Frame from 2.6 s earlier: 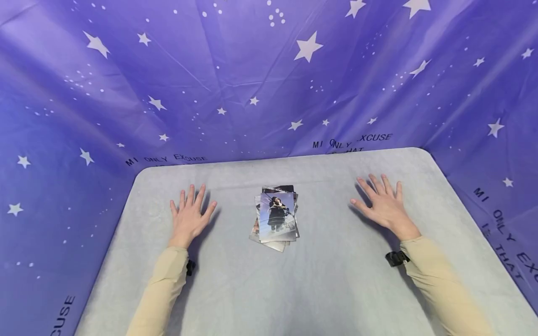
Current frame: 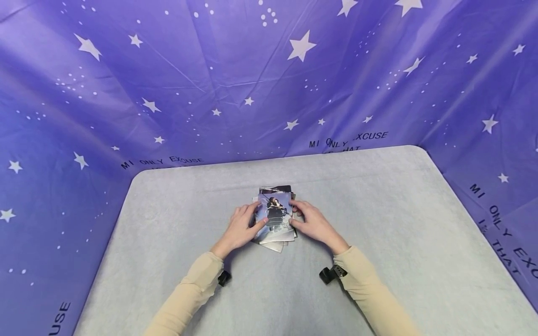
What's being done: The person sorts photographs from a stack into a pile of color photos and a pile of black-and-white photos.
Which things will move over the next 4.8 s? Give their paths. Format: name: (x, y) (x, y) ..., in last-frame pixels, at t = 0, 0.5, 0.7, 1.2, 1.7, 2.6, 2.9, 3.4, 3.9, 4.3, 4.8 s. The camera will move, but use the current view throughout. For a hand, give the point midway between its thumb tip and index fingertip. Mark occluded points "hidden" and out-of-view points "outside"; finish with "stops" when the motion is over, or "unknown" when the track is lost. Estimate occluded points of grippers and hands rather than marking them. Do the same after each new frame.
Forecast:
blue color photo of a couple on a ship: (275, 217) (278, 211) (283, 208) (291, 203) (300, 203) (316, 204) (322, 206) (335, 209) (342, 209) stops
left hand: (266, 212) (267, 207) (269, 207) (277, 206) (287, 204) (305, 205) (311, 208) (326, 210) (334, 210) (336, 207) (337, 207)
right hand: (293, 211) (298, 210) (301, 207) (309, 202) (318, 200) (334, 200) (340, 202) (354, 206) (361, 205) stops

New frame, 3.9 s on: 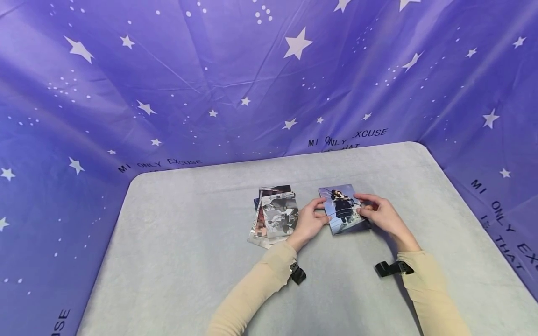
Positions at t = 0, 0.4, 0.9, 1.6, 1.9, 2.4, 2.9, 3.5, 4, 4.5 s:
left hand: (334, 209) (336, 206) (337, 206) (328, 205) (320, 206) (306, 211) (290, 213) (272, 215) stops
right hand: (362, 204) (365, 201) (364, 201) (365, 198) (355, 198) (335, 203) (317, 209) (305, 211) (301, 214) (301, 216)

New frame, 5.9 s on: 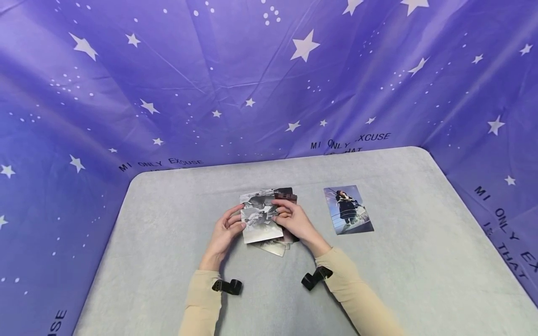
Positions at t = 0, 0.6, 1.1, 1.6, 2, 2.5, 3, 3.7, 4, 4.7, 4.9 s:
black-and-white photo of people: (261, 217) (244, 217) (229, 220) (217, 222) stops
left hand: (248, 216) (230, 218) (216, 222) (204, 224) (203, 226) (203, 227) (204, 223) (229, 222) (244, 223) (262, 220) (262, 219)
right hand: (276, 212) (258, 212) (244, 216) (232, 218) (230, 221) (231, 222) (233, 221) (254, 215) (263, 217) (290, 217) (295, 218)

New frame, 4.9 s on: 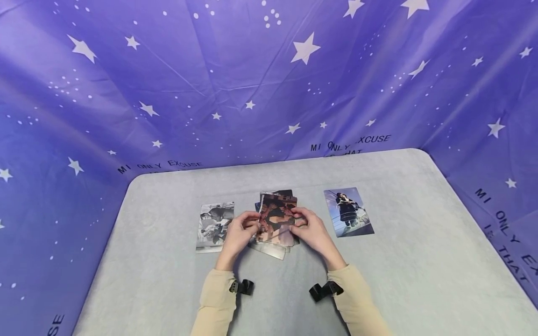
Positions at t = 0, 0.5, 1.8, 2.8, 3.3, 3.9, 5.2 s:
reddish-brown color photo: (277, 220) (277, 220) (304, 219) (336, 215) (348, 213) stops
left hand: (262, 222) (264, 221) (293, 217) (324, 213) (337, 210) (340, 211) (320, 215)
right hand: (295, 221) (296, 223) (319, 213) (350, 209) (363, 206) (365, 206) (359, 208)

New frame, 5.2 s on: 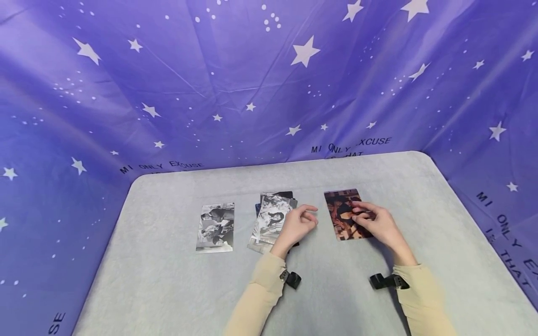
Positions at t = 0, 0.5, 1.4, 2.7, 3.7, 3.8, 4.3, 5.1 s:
black-and-white photo of a dark-haired woman: (274, 218) (274, 218) (276, 218) (274, 224) (255, 221) (253, 221) (239, 224) (221, 229)
left hand: (319, 217) (299, 221) (264, 220) (263, 224) (242, 223) (241, 223) (228, 226) (209, 232)
right hand: (359, 211) (334, 222) (300, 227) (294, 224) (274, 219) (272, 219) (258, 221) (239, 227)

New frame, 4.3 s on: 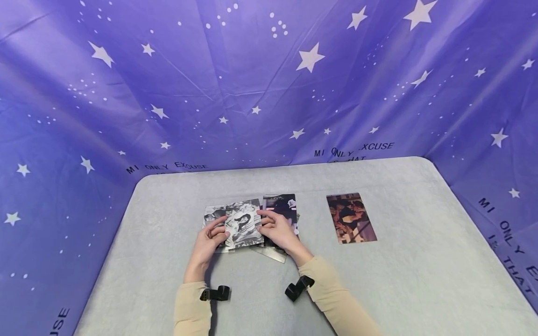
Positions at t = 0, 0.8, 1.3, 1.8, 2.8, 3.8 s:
black-and-white photo of a dark-haired woman: (243, 224) (225, 229) (219, 229) stops
left hand: (231, 226) (213, 232) (206, 234) (207, 232) (210, 225) (239, 220)
right hand: (261, 222) (242, 227) (236, 230) (235, 231) (245, 224) (280, 214)

